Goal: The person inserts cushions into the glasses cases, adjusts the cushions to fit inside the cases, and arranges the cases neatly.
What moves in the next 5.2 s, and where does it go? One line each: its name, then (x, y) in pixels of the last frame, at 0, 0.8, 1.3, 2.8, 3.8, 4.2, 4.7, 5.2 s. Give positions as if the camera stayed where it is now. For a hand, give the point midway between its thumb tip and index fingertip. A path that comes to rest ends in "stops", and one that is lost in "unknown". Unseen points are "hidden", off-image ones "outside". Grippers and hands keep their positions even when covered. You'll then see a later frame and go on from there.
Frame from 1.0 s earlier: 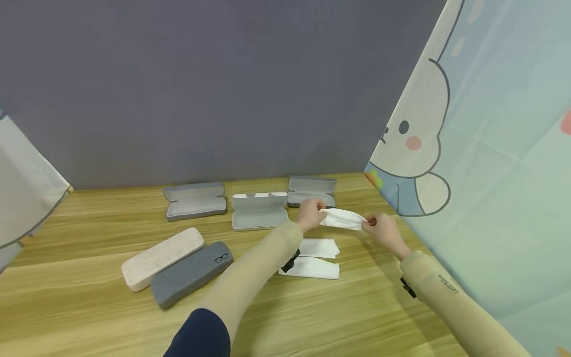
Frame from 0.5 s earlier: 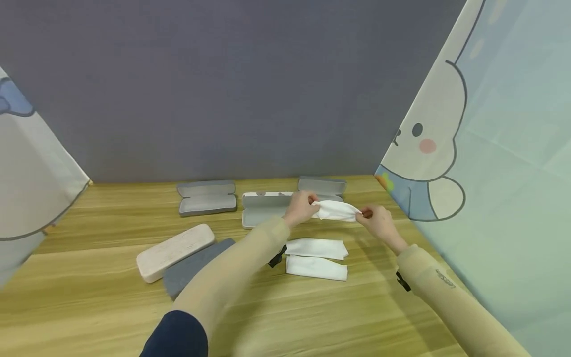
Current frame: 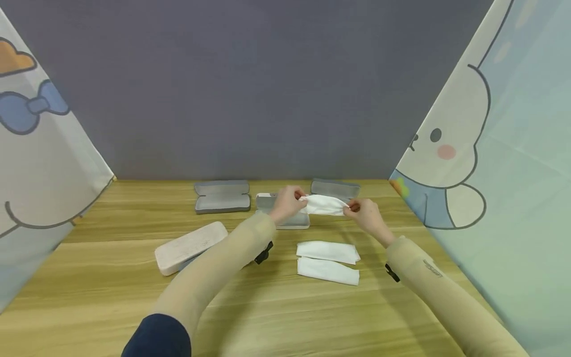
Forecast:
white cloth cushion: (325, 205) (294, 205) (284, 207) (282, 217) stops
left hand: (307, 202) (275, 201) (265, 204) (261, 215) (257, 199) stops
right hand: (348, 211) (316, 208) (306, 210) (302, 220) (308, 213) (308, 206) (305, 205) (304, 201)

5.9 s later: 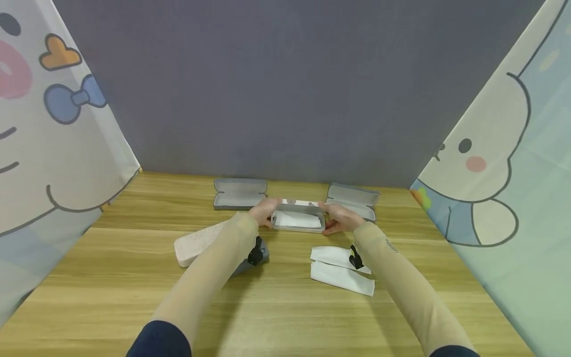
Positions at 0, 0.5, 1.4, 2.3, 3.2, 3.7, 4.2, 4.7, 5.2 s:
left hand: (278, 200) (279, 203) (275, 205) (274, 206) (273, 206) (272, 207) (273, 209) stops

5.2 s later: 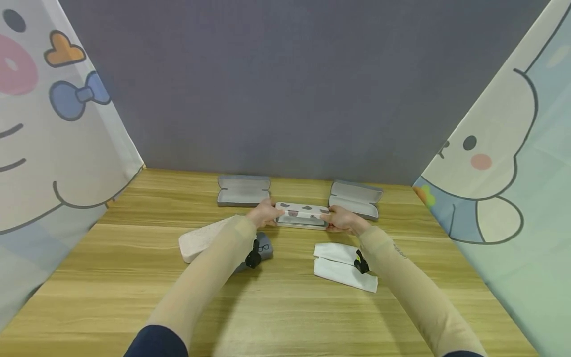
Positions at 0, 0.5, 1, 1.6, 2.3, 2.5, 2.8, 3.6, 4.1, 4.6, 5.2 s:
left hand: (278, 209) (277, 215) (276, 215) (277, 218) (299, 200) (311, 205) (324, 215) (329, 243) (325, 249) stops
right hand: (326, 214) (324, 218) (324, 219) (323, 219) (337, 214) (344, 214) (355, 219) (368, 247) (370, 257) (369, 262) (369, 265)

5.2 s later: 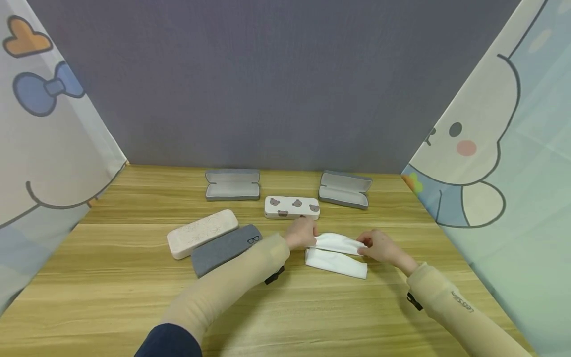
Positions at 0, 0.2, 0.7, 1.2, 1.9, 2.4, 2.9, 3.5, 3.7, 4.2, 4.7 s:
white cloth cushion: (338, 243) (339, 243) (337, 236) (334, 226) (325, 210) (311, 198) (291, 189) (265, 181) (256, 180) (244, 178) (234, 180)
left hand: (313, 244) (313, 243) (311, 237) (310, 224) (302, 210) (287, 197) (266, 188) (239, 182) (231, 180) (220, 177) (212, 181)
right hand: (360, 254) (360, 254) (360, 246) (357, 235) (349, 219) (333, 204) (314, 193) (286, 184) (278, 182) (265, 180) (255, 182)

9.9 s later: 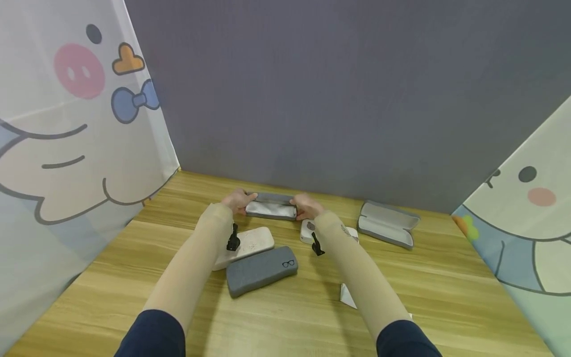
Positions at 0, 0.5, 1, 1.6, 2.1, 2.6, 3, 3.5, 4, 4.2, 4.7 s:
left hand: (248, 195) (247, 194) (247, 197) (247, 197) (247, 199) (248, 200) (248, 202) (247, 206) (247, 206) (249, 206) (265, 195)
right hand: (291, 201) (291, 201) (291, 201) (291, 204) (293, 208) (292, 206) (292, 206) (295, 217) (291, 216) (290, 215) (310, 197)

